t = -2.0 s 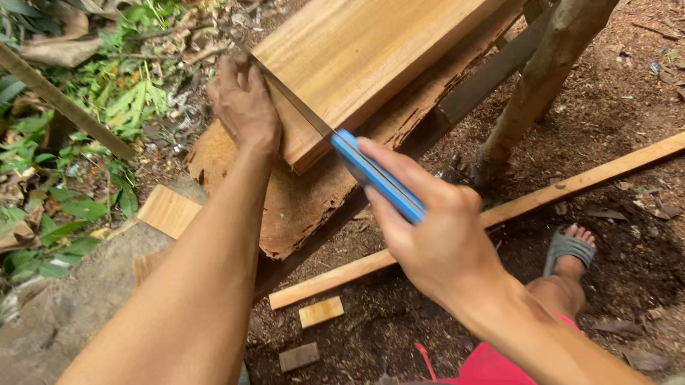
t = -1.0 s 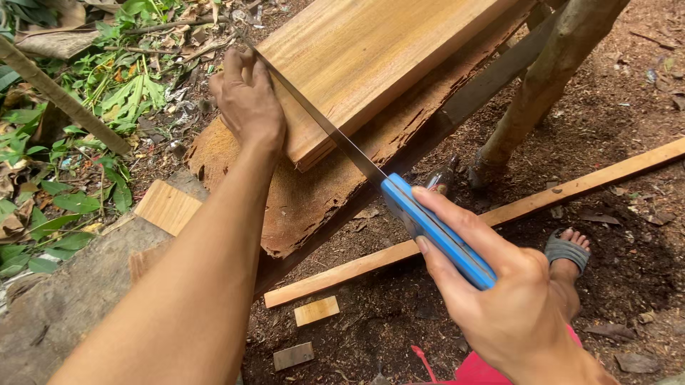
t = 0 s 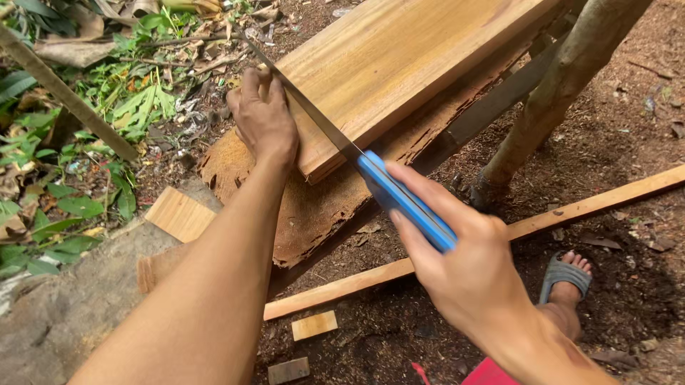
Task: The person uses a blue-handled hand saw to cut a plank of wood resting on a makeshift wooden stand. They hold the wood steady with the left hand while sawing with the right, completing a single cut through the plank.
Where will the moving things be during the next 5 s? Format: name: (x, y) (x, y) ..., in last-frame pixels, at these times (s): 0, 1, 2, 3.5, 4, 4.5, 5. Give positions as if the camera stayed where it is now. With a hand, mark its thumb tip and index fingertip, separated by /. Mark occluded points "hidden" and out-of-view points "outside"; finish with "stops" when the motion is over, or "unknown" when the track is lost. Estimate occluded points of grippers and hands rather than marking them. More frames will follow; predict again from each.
blue-handled hand saw: (365, 161) (343, 140) (387, 191) (343, 145) (346, 146) (402, 203) (378, 177)
left hand: (273, 78)/(274, 79) (280, 88)/(279, 87) stops
right hand: (404, 226)/(404, 172) (375, 194)/(376, 147) (417, 253)/(423, 198) (373, 201)/(373, 147) (385, 208)/(383, 159) (433, 262)/(439, 204) (409, 245)/(412, 185)

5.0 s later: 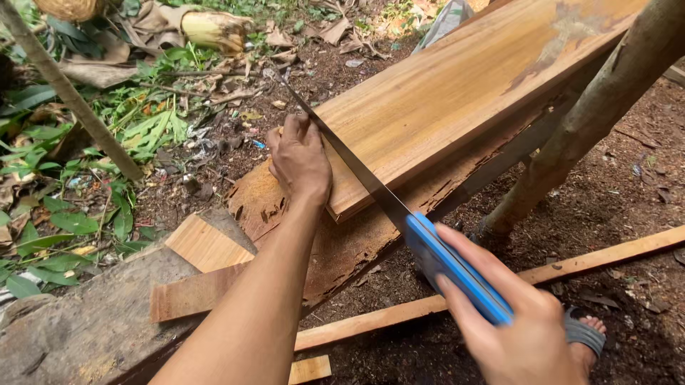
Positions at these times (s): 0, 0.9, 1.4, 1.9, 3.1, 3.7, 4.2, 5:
blue-handled hand saw: (412, 222) (427, 241) (409, 223) (377, 190) (401, 217) (413, 232) (425, 246) (375, 185)
left hand: (309, 127)/(309, 125) (306, 124)/(303, 120) (305, 124)/(305, 121) (305, 121)/(303, 115) (304, 119)/(306, 116) (301, 113)/(298, 107) (301, 120)/(301, 115) (296, 114)/(294, 107)
right hand: (442, 291)/(445, 232) (456, 300)/(461, 243) (441, 288)/(442, 227) (405, 244)/(406, 191) (427, 274)/(433, 221) (438, 288)/(443, 230) (455, 309)/(458, 249) (405, 243)/(403, 188)

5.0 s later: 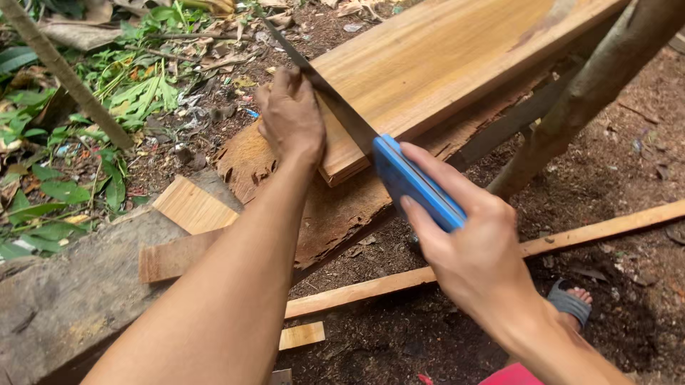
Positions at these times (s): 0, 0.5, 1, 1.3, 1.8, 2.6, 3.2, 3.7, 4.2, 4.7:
blue-handled hand saw: (380, 147) (383, 142) (437, 205) (405, 173) (407, 167) (435, 161) (416, 165) (398, 159) stops
left hand: (301, 82)/(299, 76) (303, 83)/(304, 78) (304, 82)/(301, 77) (300, 64)/(299, 81) (310, 65)/(301, 76) (303, 60)/(297, 84) (303, 62)/(293, 79) (299, 62)/(290, 80) (300, 64)/(276, 64) unknown
right hand: (408, 209)/(408, 154) (401, 197)/(404, 141) (456, 273)/(461, 211) (422, 229)/(426, 176) (421, 230)/(420, 186) (429, 235)/(428, 207) (424, 229)/(423, 194) (468, 275)/(483, 198) (447, 284)/(461, 214) (513, 300)/(532, 217)

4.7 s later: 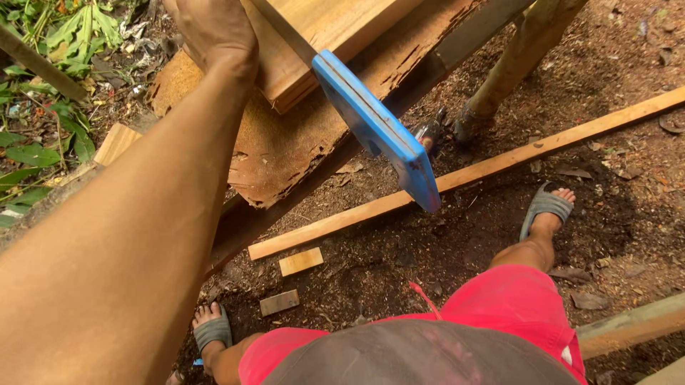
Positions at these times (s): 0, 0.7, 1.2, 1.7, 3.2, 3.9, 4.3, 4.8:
blue-handled hand saw: (323, 63) (323, 63) (285, 66) (375, 143) (315, 56) (290, 40) (375, 126) (317, 74)
right hand: (480, 215)/(503, 125) (429, 249)/(447, 133) (341, 140)/(348, 87) (424, 212)/(430, 160) (386, 151)/(390, 91) (356, 129)/(354, 71) (429, 197)/(435, 137) (385, 163)/(386, 101)

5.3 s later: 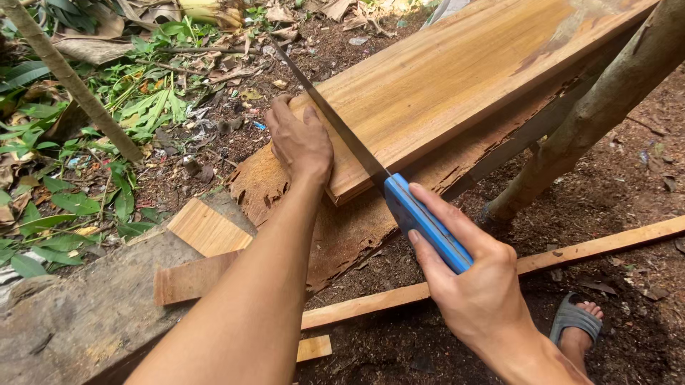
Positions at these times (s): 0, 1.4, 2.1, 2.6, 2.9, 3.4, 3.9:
blue-handled hand saw: (391, 184) (413, 221) (397, 187) (448, 246) (394, 172) (444, 235) (370, 154)
right hand: (419, 245)/(422, 194) (440, 282)/(446, 229) (430, 254)/(435, 203) (485, 318)/(496, 260) (419, 230)/(424, 177) (472, 294)/(474, 231) (397, 212)/(400, 159)

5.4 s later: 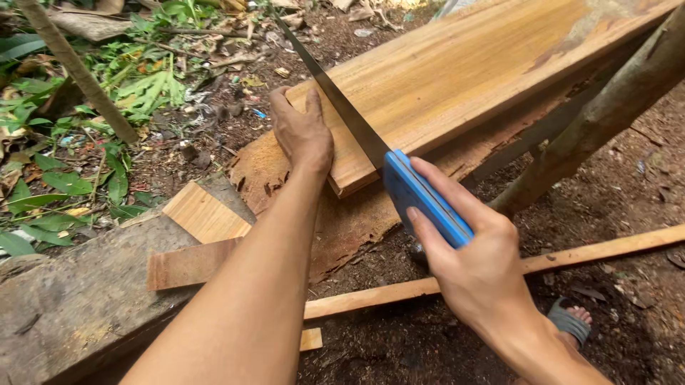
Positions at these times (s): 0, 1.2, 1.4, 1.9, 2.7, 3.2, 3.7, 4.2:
blue-handled hand saw: (391, 160) (395, 165) (375, 147) (437, 221) (382, 144) (382, 146) (370, 130) (376, 137)
left hand: (314, 91)/(290, 93) (312, 90)/(291, 93) (311, 89)/(288, 92) (317, 88)/(293, 93) (317, 91)/(294, 93) (316, 94)/(303, 81) (318, 86)/(311, 88) (320, 92)/(296, 89)
right hand: (414, 225)/(420, 171) (423, 223)/(430, 168) (401, 202)/(406, 147) (468, 285)/(477, 226) (398, 198)/(403, 140) (402, 215)/(408, 172) (397, 194)/(395, 164) (398, 187)/(403, 139)

